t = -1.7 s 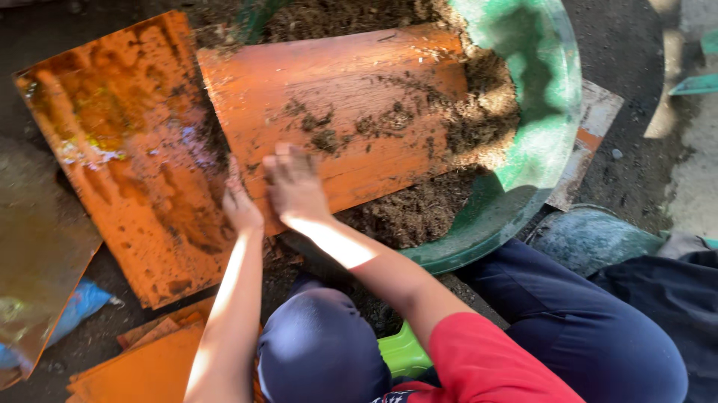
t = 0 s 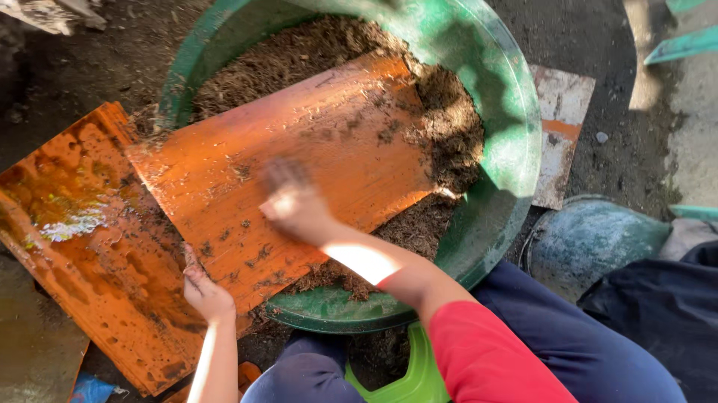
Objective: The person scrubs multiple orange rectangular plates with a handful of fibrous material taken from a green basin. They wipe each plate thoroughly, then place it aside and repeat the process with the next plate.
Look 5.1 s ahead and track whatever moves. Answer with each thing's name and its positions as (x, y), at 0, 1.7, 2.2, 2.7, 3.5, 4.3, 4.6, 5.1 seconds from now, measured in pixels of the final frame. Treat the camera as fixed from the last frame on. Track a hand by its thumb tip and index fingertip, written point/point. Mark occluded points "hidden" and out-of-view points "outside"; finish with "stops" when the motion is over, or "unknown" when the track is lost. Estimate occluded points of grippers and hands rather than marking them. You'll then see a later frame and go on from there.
orange rectangular plate: (289, 177) (333, 3) (193, 172) (259, 170) (296, 165) (294, 172) (296, 171) (295, 180)
handful of brown fibrous material: (286, 185) hidden hidden (413, 197) (350, 196) (374, 161) (257, 221) (409, 91)
left hand: (187, 270)/(191, 250) outside (52, 239)/(51, 233) (155, 260)/(163, 252) (198, 233)/(196, 224) (195, 255)/(192, 237) (189, 259)/(189, 234) (202, 264)/(215, 262)
right hand: (274, 197)/(272, 162) (383, 204)/(400, 163) (373, 212)/(398, 163) (396, 215)/(397, 180) (336, 212)/(339, 178) (366, 149)/(411, 128) (240, 247)/(239, 203) (374, 87)/(416, 65)

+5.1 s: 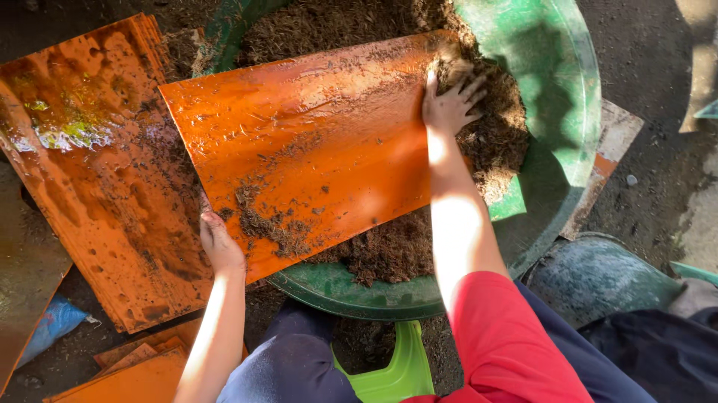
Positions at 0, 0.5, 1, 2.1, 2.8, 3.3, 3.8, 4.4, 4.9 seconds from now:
orange rectangular plate: (316, 148) (310, 159) (306, 157) (333, 131) (343, 129) (345, 139) (347, 133) (341, 147) (337, 149)
handful of brown fibrous material: (458, 84) (257, 125) (460, 51) (417, 214) (296, 190) (262, 60) (287, 99) (287, 63) (348, 62)
left hand: (203, 212)/(216, 213) (202, 215)/(203, 199) (198, 225)/(197, 208) (216, 172)/(222, 154) (212, 193)/(237, 161) (221, 205)/(240, 176) (229, 204)/(243, 176) (212, 210)/(234, 183) (214, 208)/(230, 186)
right hand: (423, 71)/(472, 59) (230, 143)/(215, 106) (437, 57)/(441, 31) (396, 234)/(399, 205) (261, 218)/(241, 188) (237, 57)/(220, 17) (263, 107)/(255, 79) (262, 65)/(274, 23) (331, 50)/(361, 15)

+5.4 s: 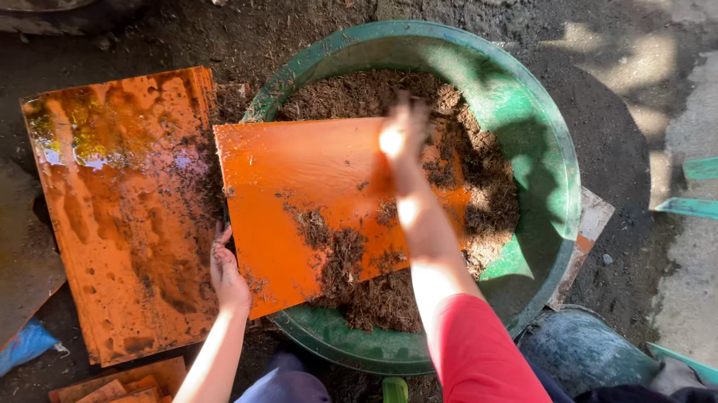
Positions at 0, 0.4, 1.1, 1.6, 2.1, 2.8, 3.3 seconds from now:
orange rectangular plate: (342, 207) (335, 203) (332, 193) (323, 191) (328, 193) (332, 192) (327, 198)
handful of brown fibrous material: (409, 125) (425, 161) (424, 197) (274, 199) (452, 236) (361, 243) (452, 222)
left hand: (217, 248)/(233, 229) (221, 245)/(229, 227) (210, 230)/(224, 215) (202, 233)/(215, 217) (207, 234)/(219, 218) (213, 228)/(225, 213) (205, 244)/(219, 227)
right hand: (429, 102)/(420, 98) (413, 145)/(427, 134) (408, 211)/(409, 192) (261, 200)/(265, 171) (439, 221)/(455, 201) (348, 249)/(348, 223) (445, 203)/(464, 195)

